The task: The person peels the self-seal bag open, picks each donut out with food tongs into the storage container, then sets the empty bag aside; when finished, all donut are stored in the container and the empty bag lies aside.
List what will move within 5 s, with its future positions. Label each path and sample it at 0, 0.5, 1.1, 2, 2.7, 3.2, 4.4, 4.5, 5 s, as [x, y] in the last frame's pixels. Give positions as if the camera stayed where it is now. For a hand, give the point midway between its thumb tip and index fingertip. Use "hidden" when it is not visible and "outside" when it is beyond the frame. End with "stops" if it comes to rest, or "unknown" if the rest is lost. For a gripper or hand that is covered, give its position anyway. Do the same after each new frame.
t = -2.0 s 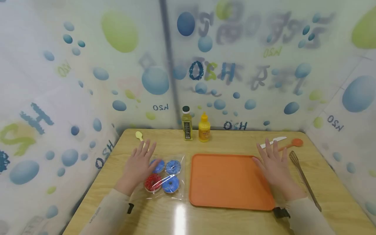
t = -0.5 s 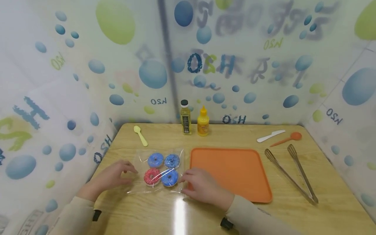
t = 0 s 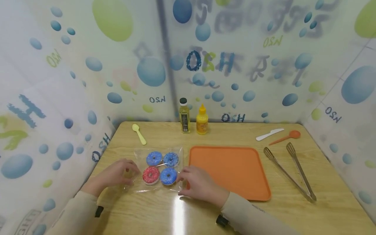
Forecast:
right hand: [175, 189] [176, 188] [178, 185] [183, 183] [174, 168] [173, 170] [183, 169] stops

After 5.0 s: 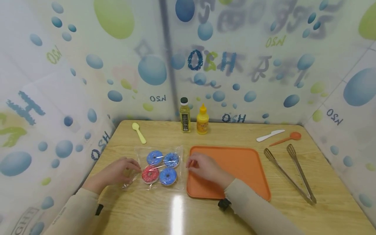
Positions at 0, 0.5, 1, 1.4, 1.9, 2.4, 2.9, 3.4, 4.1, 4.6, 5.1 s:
clear self-seal plastic bag: [159, 168] [158, 168] [158, 169] [158, 169] [159, 168] [161, 169] [162, 169] [165, 169] [168, 168] stops
left hand: [133, 178] [134, 177] [133, 178] [133, 177] [134, 177] [135, 177] [135, 177] [137, 176] [143, 171] [163, 164] [172, 164]
right hand: [185, 169] [179, 162] [179, 163] [181, 163] [184, 162] [188, 164] [191, 165] [195, 167] [194, 164] [190, 170] [190, 172]

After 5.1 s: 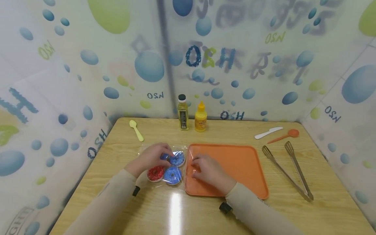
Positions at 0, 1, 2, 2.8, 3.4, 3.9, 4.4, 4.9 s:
metal food tongs: [293, 174] [293, 174] [293, 174] [293, 174] [293, 169] [292, 170] [291, 169] [274, 165]
left hand: [170, 162] [168, 156] stops
right hand: [188, 170] [188, 170] [218, 163] [274, 163] [284, 166] [288, 169] [288, 170] [269, 167]

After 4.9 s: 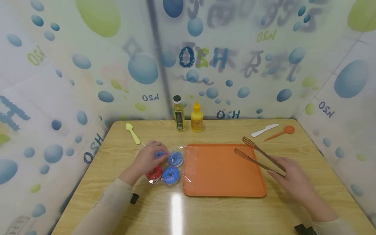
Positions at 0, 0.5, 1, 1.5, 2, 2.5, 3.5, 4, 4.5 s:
metal food tongs: [268, 163] [230, 168] [210, 166] [210, 166] [208, 163] [202, 161] [216, 163] [244, 159] [265, 158]
blue donut with dark sprinkles: [176, 159] [176, 159] [176, 159] [176, 159] [176, 159] [176, 157] [190, 156] [216, 149] [235, 151]
right hand: [265, 164] [232, 170] [211, 168] [211, 168] [207, 165] [200, 162] [218, 165] [247, 162] [266, 161]

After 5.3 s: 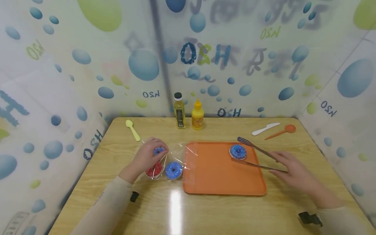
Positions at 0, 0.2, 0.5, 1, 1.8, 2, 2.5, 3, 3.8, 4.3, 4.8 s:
metal food tongs: [264, 160] [254, 160] [241, 164] [224, 168] [208, 167] [206, 168] [200, 169] [200, 169] [228, 163] [237, 159] [236, 156]
blue frosted donut: [174, 170] [174, 170] [174, 170] [174, 170] [174, 170] [174, 170] [171, 173] [172, 173] [198, 160] [209, 154] [209, 153]
right hand: [265, 162] [256, 162] [242, 167] [225, 169] [209, 168] [207, 168] [200, 169] [200, 169] [228, 165] [238, 161] [236, 158]

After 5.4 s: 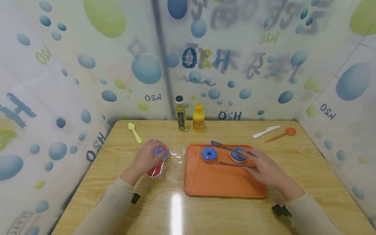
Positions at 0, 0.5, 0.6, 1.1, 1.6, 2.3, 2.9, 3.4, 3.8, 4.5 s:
metal food tongs: [237, 159] [220, 166] [217, 167] [199, 163] [193, 160] [188, 158] [193, 160] [206, 165] [216, 168] [237, 172]
blue frosted donut: [162, 153] [162, 153] [162, 153] [162, 153] [162, 153] [162, 153] [163, 155] [174, 161] [185, 165] [203, 167]
right hand: [236, 161] [221, 168] [218, 169] [200, 165] [190, 160] [186, 158] [190, 160] [204, 166] [216, 169] [237, 174]

